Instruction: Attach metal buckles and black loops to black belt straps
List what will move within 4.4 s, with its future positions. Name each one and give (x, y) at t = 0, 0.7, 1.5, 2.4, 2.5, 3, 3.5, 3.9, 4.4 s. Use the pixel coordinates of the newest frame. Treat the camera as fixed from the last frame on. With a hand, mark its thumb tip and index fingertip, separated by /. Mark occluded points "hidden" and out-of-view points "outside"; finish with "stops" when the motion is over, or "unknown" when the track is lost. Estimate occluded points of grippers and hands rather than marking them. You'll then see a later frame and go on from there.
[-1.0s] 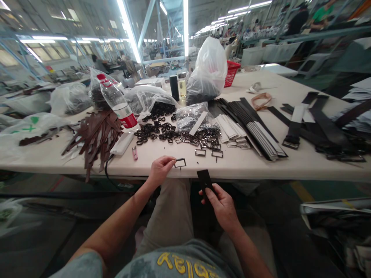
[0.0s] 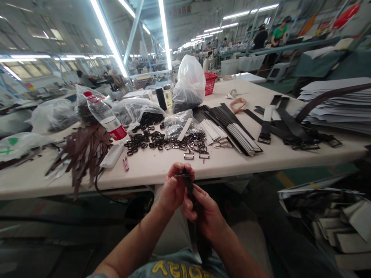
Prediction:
black belt strap: (194, 212) (197, 194) (194, 191) (193, 196) (193, 197) (191, 193) (192, 188) (193, 187) (196, 196)
metal buckle: (183, 176) (194, 184) (193, 190) (193, 195) (194, 193) (192, 184) (196, 189) stops
left hand: (175, 176)/(180, 170) (185, 173)/(194, 165) (189, 187)/(192, 179) (192, 195)/(194, 188) (192, 195)/(194, 191) (193, 185)/(192, 182) (196, 188)/(197, 184) (193, 183)/(198, 180) (179, 181)/(203, 186)
right hand: (192, 190)/(187, 194) (197, 186)/(191, 188) (193, 193)/(191, 196) (187, 199)/(188, 207) (187, 199)/(189, 209) (189, 200)/(189, 203) (191, 194)/(189, 196) (192, 192)/(190, 198) (196, 192)/(194, 198)

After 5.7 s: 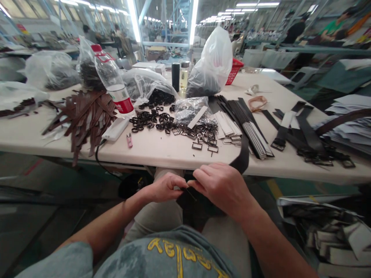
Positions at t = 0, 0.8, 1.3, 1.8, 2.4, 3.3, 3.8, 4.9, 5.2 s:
black belt strap: (241, 160) (211, 148) (220, 147) (215, 151) (215, 147) (216, 152) (222, 153) (210, 160) (201, 147)
metal buckle: (189, 190) (202, 177) (214, 177) (212, 181) (209, 175) (211, 184) (213, 184) (221, 193) (216, 192)
small black loop: hidden hidden hidden (167, 129) (194, 162) (211, 182) (209, 181) (216, 179) (213, 178)
right hand: (191, 178)/(199, 182) (202, 176)/(193, 171) (213, 170)/(205, 168) (210, 176)/(203, 176) (206, 174)/(200, 177) (205, 182)/(199, 188) (213, 189)/(204, 184) (215, 186)/(211, 195) (210, 183)/(207, 189)

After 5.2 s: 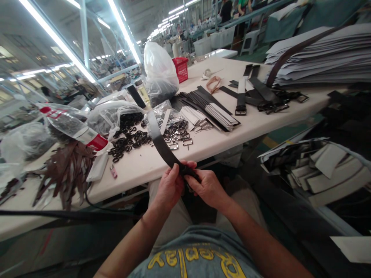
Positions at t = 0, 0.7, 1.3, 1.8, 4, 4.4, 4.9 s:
black belt strap: (163, 148) (156, 139) (178, 152) (181, 154) hidden hidden hidden
black belt strap: hidden hidden hidden hidden (218, 100) (224, 147) (205, 183)
left hand: (177, 163)/(185, 163) (191, 171)/(194, 173) (180, 165)/(188, 163) (186, 172)/(194, 166) (215, 197)/(216, 195) (208, 186)/(215, 185) (169, 152)/(179, 151)
right hand: (186, 176)/(187, 182) (186, 177)/(186, 184) (185, 175)/(189, 182) (186, 175)/(186, 179) (225, 103)/(225, 107) (228, 151)/(226, 150) (238, 203)/(233, 202)

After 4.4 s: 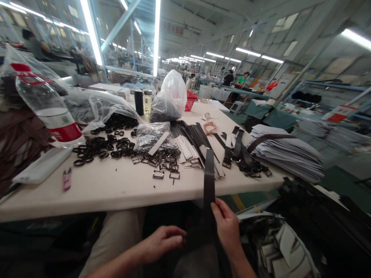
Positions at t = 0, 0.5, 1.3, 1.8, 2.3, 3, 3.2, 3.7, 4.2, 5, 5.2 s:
black belt strap: (209, 197) (181, 236) (142, 232) (147, 236) (160, 224) (167, 220) (167, 221) (162, 224) (162, 220) (162, 219) (162, 223)
small black loop: hidden hidden hidden hidden hidden hidden hidden (119, 159) (122, 174) (151, 205) (151, 207)
left hand: (182, 240)/(186, 236) (159, 186)/(167, 186) (134, 232)/(137, 218) (139, 236)/(142, 224) (145, 239)/(146, 245) (114, 157)/(116, 152) (110, 157)/(112, 155) (116, 163)/(118, 160) (121, 173)/(124, 171) (150, 211)/(148, 202) (150, 214)/(152, 198)
right hand: (212, 203)/(208, 199) (206, 271)/(199, 266) (139, 243)/(142, 224) (146, 237)/(145, 238) (160, 224)/(161, 223) (166, 224)/(167, 219) (165, 224)/(166, 220) (160, 226)/(162, 221) (160, 222)/(161, 220) (166, 221)/(164, 222) (163, 226)/(162, 228)

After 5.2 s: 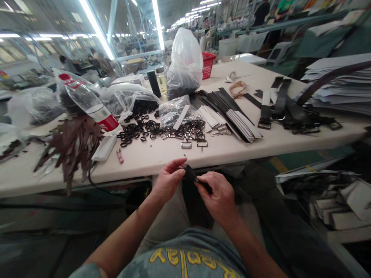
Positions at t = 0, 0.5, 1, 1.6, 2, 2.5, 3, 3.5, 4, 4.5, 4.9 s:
black belt strap: (197, 179) (196, 189) (195, 183) (194, 175) (197, 174) (202, 177) (207, 178) (198, 180) (196, 188) (198, 191) (201, 185)
small black loop: (185, 168) (185, 187) (191, 181) (196, 177) hidden hidden hidden hidden hidden hidden hidden
metal buckle: (186, 145) (186, 145) (186, 145) (186, 145) (186, 145) (186, 145) (184, 159) (193, 174) (192, 184) (195, 187) (197, 180)
left hand: (185, 171)/(184, 161) (185, 177)/(188, 181) (192, 173)/(202, 172) (191, 168)/(197, 168) (196, 170)/(194, 172) (190, 151)/(189, 146) (183, 163)/(185, 163) (191, 171)/(191, 174) (193, 177)/(193, 181) (199, 184)/(198, 182) (197, 186)/(197, 186)
right hand: (198, 181)/(197, 183) (195, 189)/(195, 191) (194, 185)/(193, 184) (195, 182)/(195, 186) (196, 180)/(197, 173) (202, 176)/(200, 183) (207, 173)/(203, 180) (196, 179)/(192, 177) (197, 191)/(191, 192) (195, 191)/(192, 193) (196, 189)/(194, 192)

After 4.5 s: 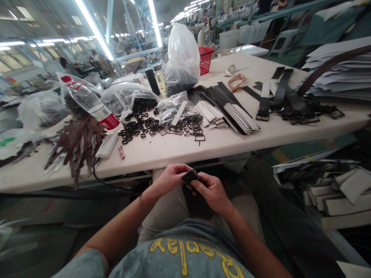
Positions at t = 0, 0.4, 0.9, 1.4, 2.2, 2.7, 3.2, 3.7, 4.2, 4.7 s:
black belt strap: (194, 181) (196, 176) (190, 174) (189, 171) (187, 171) (186, 184) (186, 178) (229, 156) (189, 139) (194, 132)
small black loop: hidden hidden hidden hidden hidden hidden hidden hidden (188, 150) (196, 146)
metal buckle: (191, 178) (193, 172) (187, 166) (190, 169) (188, 172) (185, 172) (182, 172) (179, 176) (183, 170) (194, 158)
left hand: (194, 175)/(194, 174) (192, 177)/(193, 177) (185, 169)/(186, 167) (191, 175)/(190, 170) (187, 171)/(189, 167) (169, 170)/(193, 179) (181, 174)/(183, 172) (182, 182)/(187, 182) (189, 166)/(190, 166) (197, 166)/(198, 168)
right hand: (191, 182)/(189, 184) (192, 180)/(191, 183) (190, 182)/(190, 185) (191, 181)/(191, 184) (189, 182)/(189, 183) (190, 178)/(191, 183) (188, 176)/(193, 183) (194, 166)/(195, 177) (185, 172)/(183, 166) (197, 158)/(189, 159)

